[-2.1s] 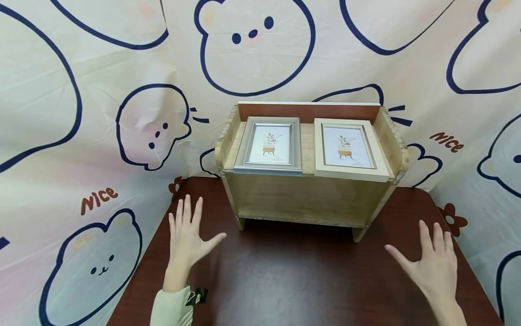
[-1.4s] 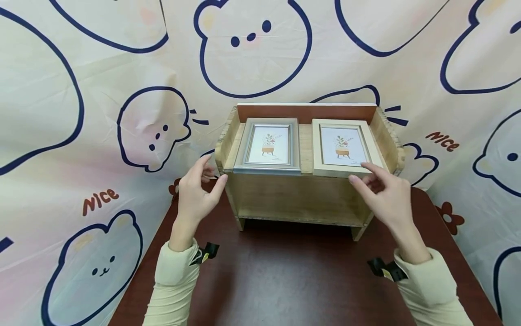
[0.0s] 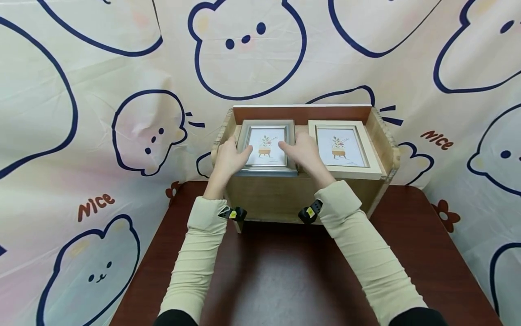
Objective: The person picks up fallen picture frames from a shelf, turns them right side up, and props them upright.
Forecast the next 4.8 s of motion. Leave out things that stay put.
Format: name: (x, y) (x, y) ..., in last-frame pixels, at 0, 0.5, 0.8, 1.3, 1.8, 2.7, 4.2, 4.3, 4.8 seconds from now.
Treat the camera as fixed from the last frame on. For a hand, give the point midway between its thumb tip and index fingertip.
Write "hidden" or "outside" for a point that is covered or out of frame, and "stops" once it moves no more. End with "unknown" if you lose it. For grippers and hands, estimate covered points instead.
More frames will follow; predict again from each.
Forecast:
silver-gray picture frame: (266, 147) (266, 147) (266, 144) (268, 134) (268, 130) (270, 126) (268, 117) stops
left hand: (238, 141) (235, 147) (235, 143) (235, 135) (232, 133) (236, 132) (235, 131) (234, 131) (232, 135)
right hand: (281, 144) (285, 151) (285, 149) (293, 136) (294, 135) (292, 133) (295, 121) (294, 120) (292, 111)

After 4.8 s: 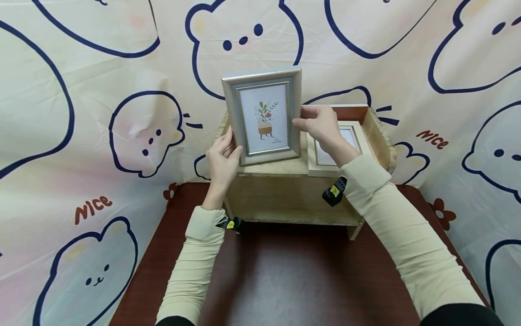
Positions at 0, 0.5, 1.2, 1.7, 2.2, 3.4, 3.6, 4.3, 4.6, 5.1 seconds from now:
left hand: (230, 136) (230, 136) (231, 139) (234, 140) (234, 141) (243, 145) (245, 147) (248, 146) (247, 146) (245, 144)
right hand: (289, 112) (288, 76) (288, 79) (281, 71) (276, 64) (259, 67) (258, 67) (257, 67) (253, 73) (249, 80)

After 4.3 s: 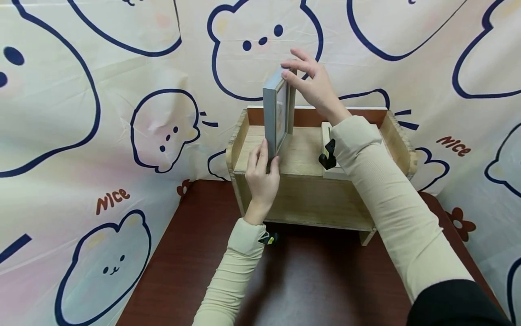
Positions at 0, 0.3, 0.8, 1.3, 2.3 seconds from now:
left hand: (266, 147) (265, 146) (263, 145) (272, 146) (272, 137)
right hand: (278, 69) (274, 75) (270, 82) (275, 82) (281, 83)

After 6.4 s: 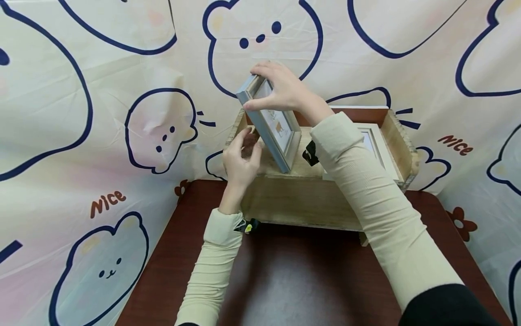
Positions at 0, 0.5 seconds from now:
left hand: (250, 135) (264, 136)

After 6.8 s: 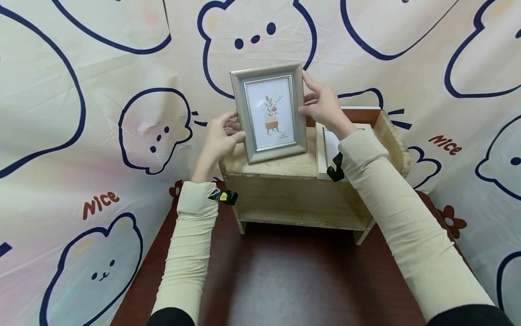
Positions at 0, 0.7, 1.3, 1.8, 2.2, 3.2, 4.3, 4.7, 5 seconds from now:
cream picture frame: (344, 150) (344, 150) (344, 150) (344, 150) (344, 150) (351, 150) (353, 141) (355, 137) (356, 132)
left hand: (236, 123) (233, 120) (231, 120) (247, 130) (283, 141) (321, 160) (321, 150) (322, 147) (323, 145)
right hand: (295, 89) (298, 97) (296, 99) (309, 117) (339, 128) (367, 144) (373, 132) (374, 134) (376, 127)

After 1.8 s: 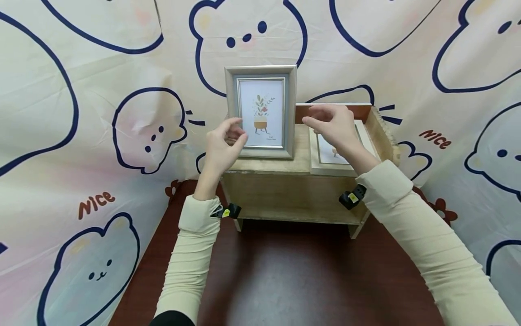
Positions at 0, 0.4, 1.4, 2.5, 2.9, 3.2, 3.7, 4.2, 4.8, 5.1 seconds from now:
cream picture frame: (341, 145) (341, 145) (342, 146) (343, 137) (345, 133) (347, 128) (349, 120) stops
left hand: (240, 127) (275, 138) (313, 156) (313, 146) (314, 144) (315, 141) (315, 141) (312, 136) stops
right hand: (301, 114) (330, 124) (358, 140) (364, 128) (365, 130) (366, 123) (371, 115) (369, 109) (375, 89) (375, 84)

